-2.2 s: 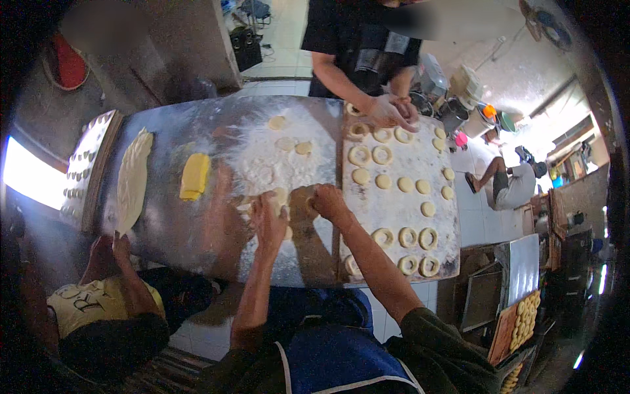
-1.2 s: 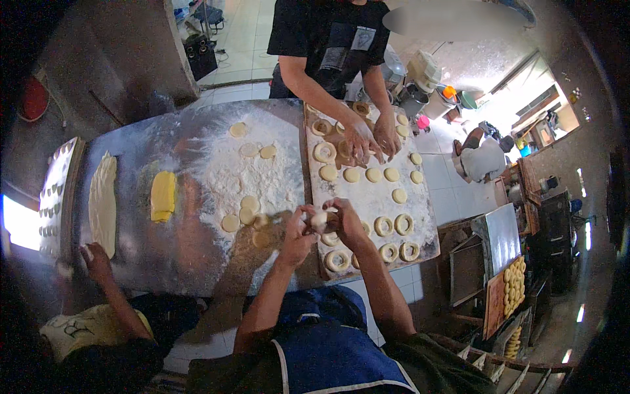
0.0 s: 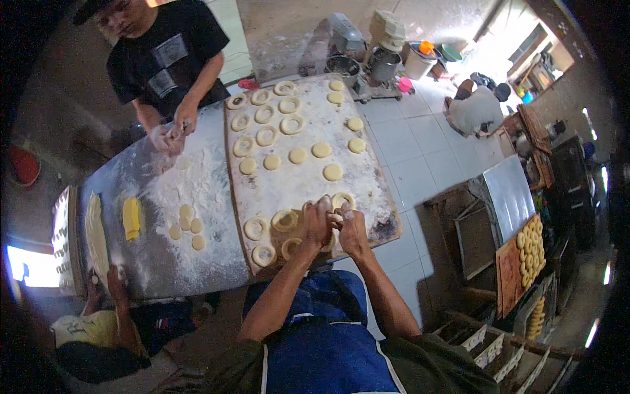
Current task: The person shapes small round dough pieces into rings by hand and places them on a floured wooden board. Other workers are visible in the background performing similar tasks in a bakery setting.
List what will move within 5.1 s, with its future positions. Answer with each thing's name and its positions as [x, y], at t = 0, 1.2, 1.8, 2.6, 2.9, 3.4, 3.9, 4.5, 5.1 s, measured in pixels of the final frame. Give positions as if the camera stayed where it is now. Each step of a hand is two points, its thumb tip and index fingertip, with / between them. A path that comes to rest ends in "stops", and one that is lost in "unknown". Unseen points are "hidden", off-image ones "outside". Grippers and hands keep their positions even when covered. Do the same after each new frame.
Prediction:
round dough piece: [334, 217] [384, 225] stops
round dough piece: [198, 242] [198, 242] [215, 241] [231, 230] [262, 215] [335, 206] [377, 195] [372, 195] [372, 195]
round dough piece: [333, 172] [333, 172] [333, 172] [333, 172] [333, 172] [333, 172] [333, 172] [334, 171] [196, 237]
round dough piece: [356, 145] [356, 145] [356, 145] [356, 145] [356, 145] [356, 145] [356, 145] [353, 146] [219, 221]
left hand: [325, 200]/[330, 212] [275, 234]/[270, 220] [206, 246]/[206, 240] [219, 225]/[222, 221] [242, 202]/[253, 212] [319, 186]/[325, 200] [364, 178]/[361, 184] [342, 176]/[334, 167] [206, 236]/[194, 230]
right hand: [340, 206]/[331, 217] [399, 234]/[409, 223] [213, 247]/[215, 234] [246, 208]/[233, 228] [264, 198]/[265, 221] [344, 190]/[333, 209] [377, 198]/[384, 196] [356, 156]/[355, 148] [224, 217]/[224, 207]

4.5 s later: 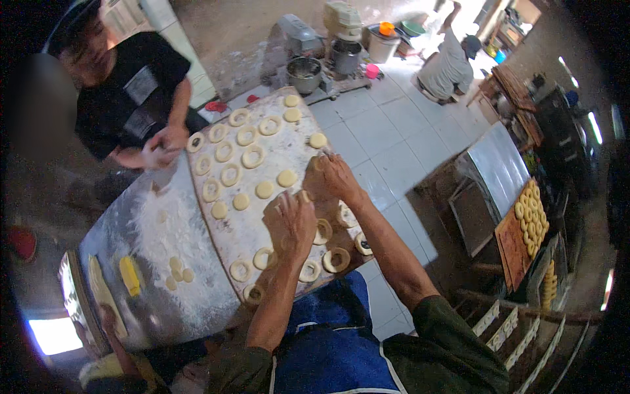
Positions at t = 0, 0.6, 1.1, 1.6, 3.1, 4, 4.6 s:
round dough piece: [303, 198] [191, 285] stops
round dough piece: [320, 164] [205, 268] [194, 273] [197, 275] [229, 244] [223, 248] [223, 248]
round dough piece: [219, 210] [219, 210] [219, 210] [219, 210] [219, 210] [178, 251] [178, 250]
round dough piece: [241, 201] [241, 201] [241, 201] [241, 201] [241, 201] [208, 251] [199, 262]
left hand: [312, 202]/[303, 193] [199, 281]/[187, 278] [200, 274]/[201, 267] [206, 278]/[197, 266] [226, 239]/[218, 233] [183, 248]/[173, 244] [197, 265]/[198, 259]
right hand: [326, 172]/[324, 163] [212, 260]/[209, 250] [207, 273]/[206, 261] [211, 254]/[213, 258] [245, 227]/[238, 209] [210, 250]/[211, 245] [203, 266]/[202, 250]

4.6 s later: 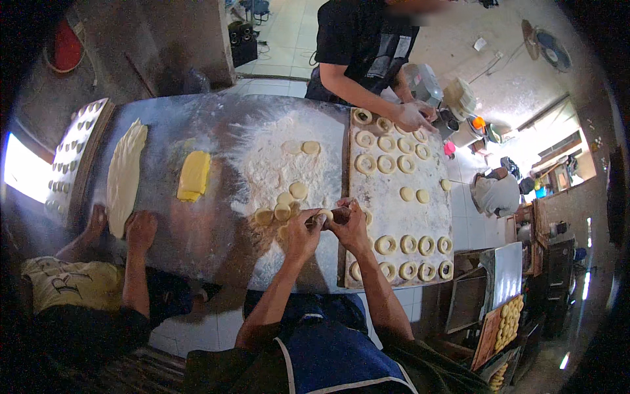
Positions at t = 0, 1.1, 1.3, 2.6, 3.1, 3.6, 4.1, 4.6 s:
round dough piece: [325, 215] [383, 227] [389, 226] [385, 217] stops
round dough piece: [407, 194] [407, 194] [407, 194] [404, 197] [319, 205] [333, 224] [367, 219] [396, 226]
left hand: [323, 217]/[321, 212] [379, 214]/[378, 215] [375, 210]/[380, 220] [373, 217]/[367, 209] [298, 224]/[294, 221] [331, 224]/[330, 213] [356, 213]/[355, 212] [373, 213]/[373, 209]
right hand: [327, 221]/[338, 207] [396, 206]/[382, 226] [398, 209]/[387, 230] [398, 203]/[403, 195] [319, 201]/[324, 192] [341, 227]/[338, 214] [377, 204]/[363, 224] [403, 214]/[392, 231]

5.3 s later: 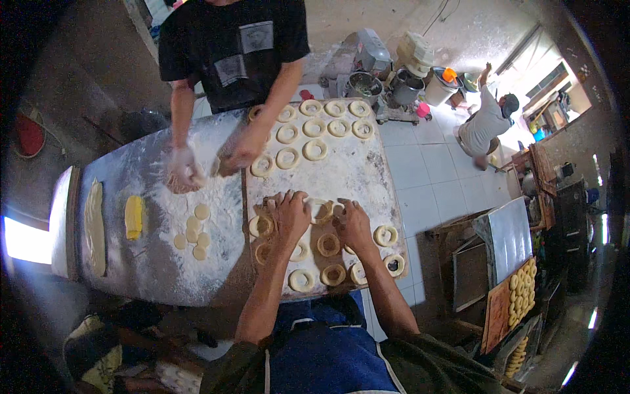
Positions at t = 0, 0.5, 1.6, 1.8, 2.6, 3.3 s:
round dough piece: [200, 253] [199, 254] [213, 261] [219, 254] [295, 243] [352, 233]
left hand: [309, 203]/[303, 197] [208, 253]/[199, 246] [213, 269]/[209, 253] [207, 254]/[210, 244] [276, 232]/[284, 229] [343, 219]/[341, 227]
right hand: [335, 220]/[339, 199] [296, 240]/[298, 224] [218, 245]/[216, 242] [238, 230]/[234, 242] [297, 228]/[299, 249] [360, 219]/[347, 239]

